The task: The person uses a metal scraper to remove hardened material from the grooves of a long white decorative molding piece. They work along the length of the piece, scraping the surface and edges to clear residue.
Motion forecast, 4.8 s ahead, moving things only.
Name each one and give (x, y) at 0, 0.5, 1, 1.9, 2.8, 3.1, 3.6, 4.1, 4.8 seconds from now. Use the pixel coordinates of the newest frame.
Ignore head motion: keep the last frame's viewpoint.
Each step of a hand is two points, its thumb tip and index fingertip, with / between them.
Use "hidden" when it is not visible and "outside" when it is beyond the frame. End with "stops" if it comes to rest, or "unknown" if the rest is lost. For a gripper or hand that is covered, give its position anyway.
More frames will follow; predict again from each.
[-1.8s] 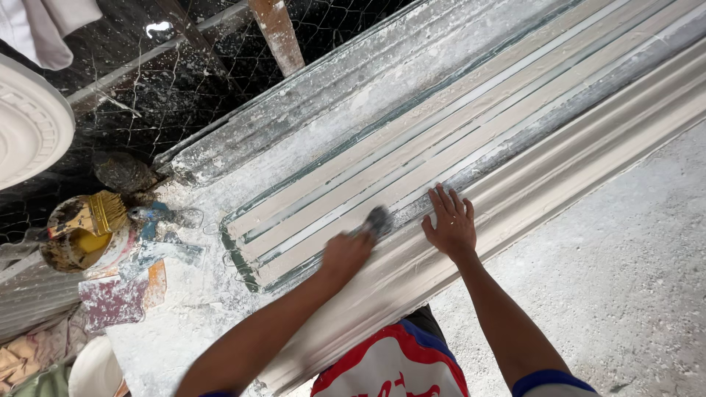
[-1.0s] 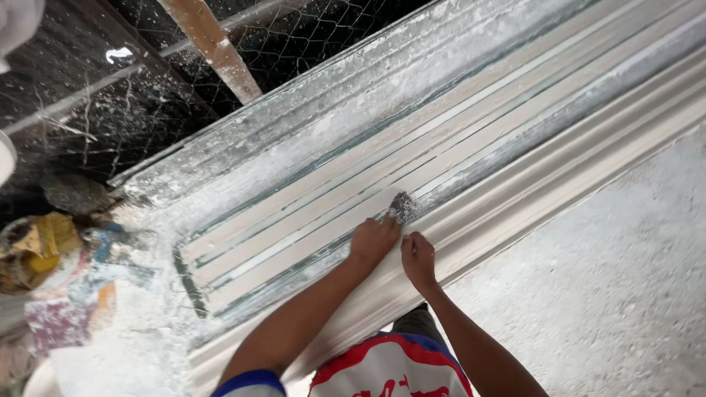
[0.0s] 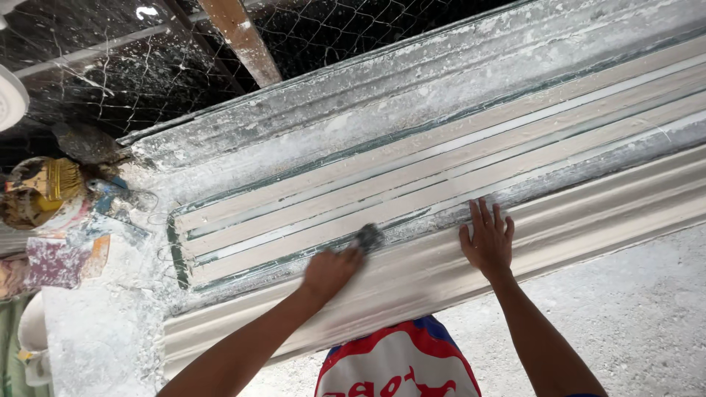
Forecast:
metal scraper with purple handle: (363, 243) (360, 241) (391, 232) (449, 213) (383, 248) (423, 237) (567, 194) (479, 209) (492, 204)
left hand: (347, 262)/(361, 248) (347, 259)/(361, 246) (380, 250)/(390, 241) (435, 236)/(442, 220) (373, 266)/(380, 258) (409, 258)/(417, 251) (563, 213)/(572, 201) (453, 233)/(470, 217) (470, 223)/(488, 211)
right hand: (464, 225)/(474, 199) (466, 227)/(479, 199) (473, 227)/(485, 205) (484, 226)/(480, 219) (472, 233)/(476, 224) (480, 232)/(490, 219) (619, 208)/(623, 194) (630, 190)/(643, 164) (632, 199)/(648, 174)

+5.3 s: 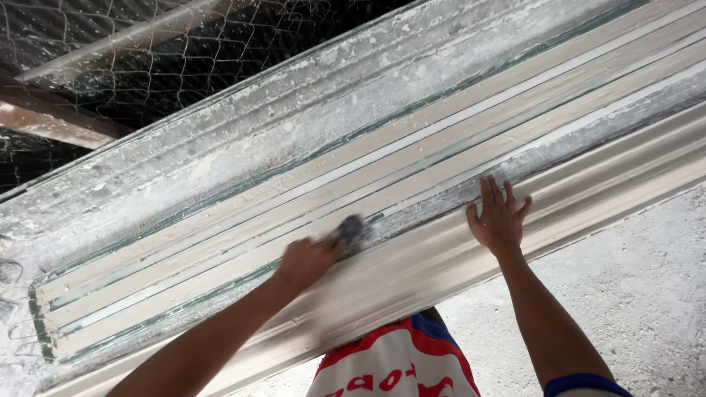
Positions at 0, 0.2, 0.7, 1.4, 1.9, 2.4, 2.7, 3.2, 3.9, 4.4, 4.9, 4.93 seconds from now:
metal scraper with purple handle: (344, 235) (394, 213) (433, 199) (417, 197) (462, 182) (467, 194) (388, 244) (476, 198) (524, 170) (554, 165) (447, 204) (444, 205)
left hand: (323, 257)/(341, 240) (376, 231)/(388, 218) (411, 221)/(423, 208) (401, 218)/(412, 204) (445, 206)/(454, 193) (445, 215)/(459, 200) (383, 263)/(382, 246) (468, 219)/(477, 204) (512, 189)/(517, 179) (542, 189)/(548, 171) (424, 234)/(438, 215) (424, 233)/(439, 215)

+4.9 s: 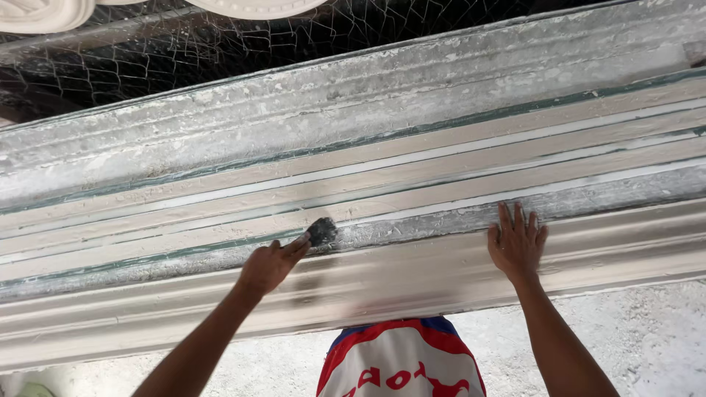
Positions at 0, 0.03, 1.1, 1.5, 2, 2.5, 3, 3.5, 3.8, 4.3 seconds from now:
metal scraper with purple handle: (314, 235) (311, 235) (300, 233) (341, 229) (363, 229) (373, 225) (388, 222) (446, 212) (366, 243) (446, 233)
left hand: (280, 257)/(300, 243) (281, 256)/(301, 243) (276, 247)/(299, 238) (317, 241)/(332, 232) (346, 240)/(359, 232) (349, 241)/(367, 231) (366, 239)/(381, 229) (428, 232)/(437, 223) (347, 260)/(356, 249) (434, 253)/(443, 244)
right hand: (493, 225)/(503, 202) (493, 225)/(503, 202) (496, 229)/(513, 205) (495, 229)/(516, 205) (499, 228)/(519, 204) (503, 231)/(526, 208) (503, 231)/(527, 208) (500, 233)/(524, 211) stops

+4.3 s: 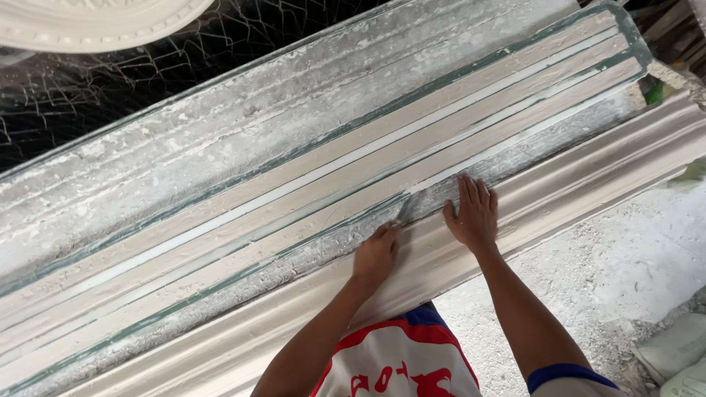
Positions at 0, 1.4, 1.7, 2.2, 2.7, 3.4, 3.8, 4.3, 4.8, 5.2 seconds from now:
metal scraper with purple handle: (397, 218) (416, 197) (399, 219) (406, 220) (400, 220) (479, 172) (459, 185) (444, 203) (484, 173) (532, 162)
left hand: (393, 242)/(397, 231) (411, 222)/(416, 199) (388, 242)/(398, 225) (392, 243)/(402, 226) (382, 240)/(395, 225) (467, 194)/(472, 183) (450, 207)/(454, 193) (426, 221)/(438, 204) (467, 194)/(480, 177) (522, 182)/(526, 170)
right hand: (446, 202)/(459, 176) (550, 153)/(550, 128) (548, 154)/(554, 128) (555, 157)/(562, 128) (557, 157)/(564, 128) (561, 152)/(571, 124) (559, 155)/(568, 126) (570, 153)/(579, 125) (580, 153)/(591, 126) (632, 126)/(634, 100)

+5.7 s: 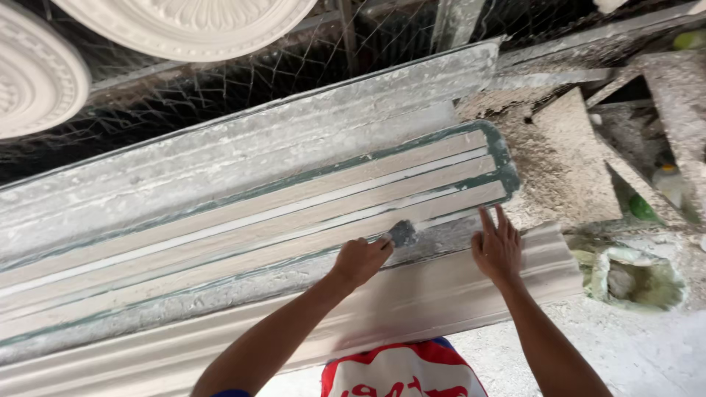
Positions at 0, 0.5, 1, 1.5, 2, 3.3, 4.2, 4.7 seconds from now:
metal scraper with purple handle: (395, 236) (421, 230) (320, 258) (326, 268) (447, 233) (421, 227) (383, 236) (398, 234)
left hand: (375, 252)/(385, 243) (395, 247)/(407, 236) (297, 278)/(315, 265) (321, 285)/(323, 270) (441, 250)/(439, 236) (399, 253)/(417, 240) (356, 258)/(376, 247) (366, 255)/(389, 245)
right hand: (478, 232)/(483, 205) (476, 228)/(485, 203) (476, 227)/(489, 201) (506, 225)/(514, 197) (527, 221)/(542, 198) (528, 223)/(542, 196) (525, 223)/(544, 196) (527, 223)/(547, 198)

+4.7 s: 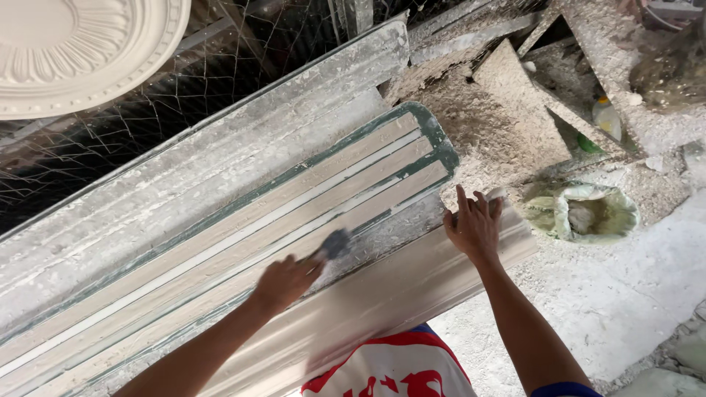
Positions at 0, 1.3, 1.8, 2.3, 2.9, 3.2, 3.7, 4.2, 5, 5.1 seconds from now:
metal scraper with purple handle: (328, 249) (429, 197) (444, 185) (384, 229) outside outside outside outside outside outside
left hand: (299, 278)/(320, 263) (407, 223)/(417, 211) (439, 211)/(441, 199) (381, 255)/(377, 232) outside outside outside outside outside outside
right hand: (448, 211)/(461, 184) (450, 211)/(457, 199) (452, 216)/(458, 203) (446, 206)/(452, 204) (318, 272)/(323, 293) (187, 389)/outside outside outside outside outside

